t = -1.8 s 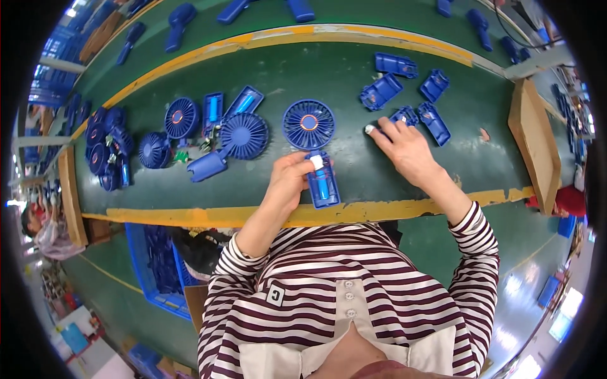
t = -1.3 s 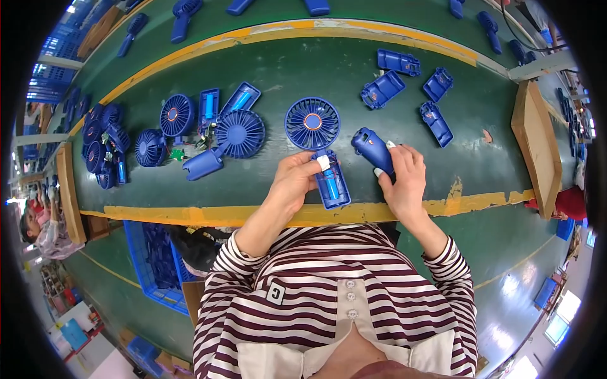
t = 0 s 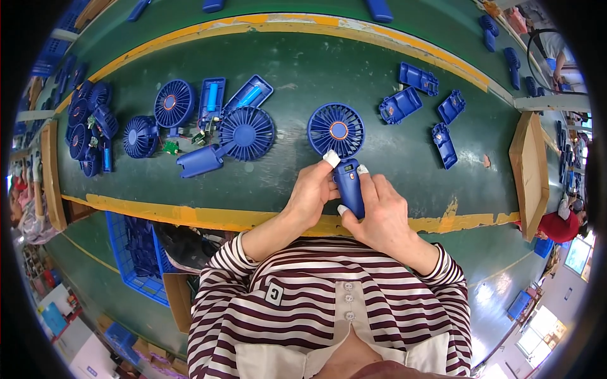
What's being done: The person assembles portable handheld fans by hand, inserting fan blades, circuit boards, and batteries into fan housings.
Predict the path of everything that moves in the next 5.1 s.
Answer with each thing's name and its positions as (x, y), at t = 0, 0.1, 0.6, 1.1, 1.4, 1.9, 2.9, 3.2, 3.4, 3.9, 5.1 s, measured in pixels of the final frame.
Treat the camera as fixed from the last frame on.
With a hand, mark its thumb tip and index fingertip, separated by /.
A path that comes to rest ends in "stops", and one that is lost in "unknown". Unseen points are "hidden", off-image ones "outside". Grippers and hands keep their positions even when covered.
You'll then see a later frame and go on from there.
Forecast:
blue handheld fan: (341, 154) (342, 155) (338, 155) (337, 157) (338, 146) (458, 21) (482, 39) stops
round blue fan head: (247, 134) (247, 134) (247, 134) (247, 134) (247, 134) (247, 134) (264, 159) (368, 155) (388, 152) (396, 153) (353, 138)
blue handle shell with battery: (249, 96) (249, 96) (249, 96) (249, 96) (249, 96) (249, 96) (249, 96) (278, 131) (306, 152) (307, 153) (322, 187)
small green circuit board: hidden hidden hidden hidden hidden hidden (224, 144) (312, 149) (344, 152) (343, 152) (360, 186)
left hand: (329, 153)/(350, 160) (334, 155)/(351, 162) (343, 165)/(348, 165) (347, 172)/(353, 162) (349, 171)/(349, 155) (312, 199)/(322, 178) (290, 228)/(296, 211) (279, 212)/(284, 197) (300, 170)/(305, 135) (316, 164)/(308, 149) (340, 193)/(341, 169)
right hand: (350, 209)/(364, 175) (348, 209)/(362, 176) (351, 203)/(370, 175) (343, 195)/(341, 186) (344, 187)/(342, 181) (460, 41)/(473, 36) (280, 177)/(271, 122) (370, 157)/(381, 134) (393, 137)/(413, 127) (391, 170)/(404, 126) (353, 102)/(347, 115)

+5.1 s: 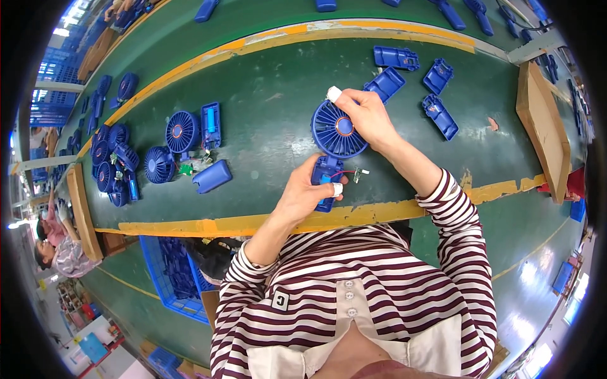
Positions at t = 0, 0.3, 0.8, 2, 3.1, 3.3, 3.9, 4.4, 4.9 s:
round blue fan head: (340, 129) (339, 129) (350, 117) (336, 91) (390, 143) (379, 136) (357, 136) (325, 123) (350, 131)
blue handle shell with battery: (326, 183) (325, 185) (317, 179) (321, 175) (331, 183) (334, 187) (334, 183) (313, 191) (328, 200)
small green circuit board: (359, 174) (359, 174) (355, 166) (327, 133) (365, 166) (372, 173) (369, 175) (331, 159) (320, 176)
left hand: (340, 184)/(338, 161) (338, 168)/(340, 160) (319, 149)/(333, 153) (314, 134)/(307, 124) (342, 169)/(344, 160) (345, 177)/(348, 163) (348, 170)/(346, 170) (311, 153)/(327, 162) (337, 167)/(343, 175)
right hand: (332, 96)/(333, 110) (330, 97)/(334, 106) (342, 85)/(341, 97) (349, 63)/(345, 73) (399, 109)/(385, 117) (383, 105)/(375, 114) (353, 101)/(350, 109) (348, 161)/(348, 148) (338, 183)/(326, 169)

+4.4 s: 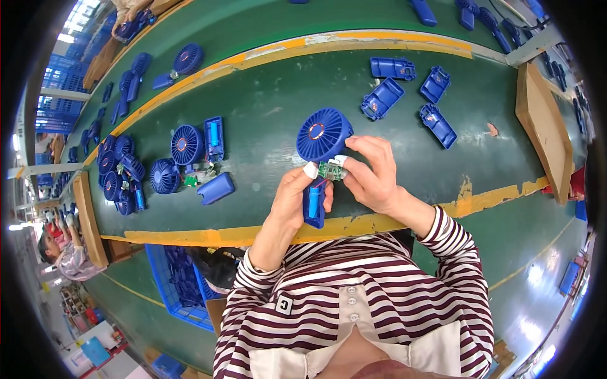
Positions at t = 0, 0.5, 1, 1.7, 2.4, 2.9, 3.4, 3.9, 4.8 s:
round blue fan head: (323, 135) (351, 142) (349, 142) (334, 135) (326, 133) stops
blue handle shell with battery: (315, 201) (328, 210) (328, 210) (331, 200) (341, 196) stops
small green circuit board: (331, 171) (319, 187) (323, 192) (334, 191) (337, 178) (341, 172) (339, 172) (341, 175) (339, 177)
left hand: (311, 164)/(328, 173) (337, 178)/(343, 186) (339, 178)/(345, 185) (326, 166)/(340, 165) (321, 164)/(333, 165) (323, 166)/(337, 163) (322, 166)/(335, 167) (326, 167)/(339, 169) (329, 169)/(340, 170)
right hand: (347, 171)/(346, 159) (337, 194)/(326, 180) (341, 186)/(336, 180) (352, 195)/(347, 187) (356, 178)/(349, 171) (359, 171)/(351, 166) (358, 171)/(350, 166) (359, 178)/(352, 171) (355, 185)/(349, 172)

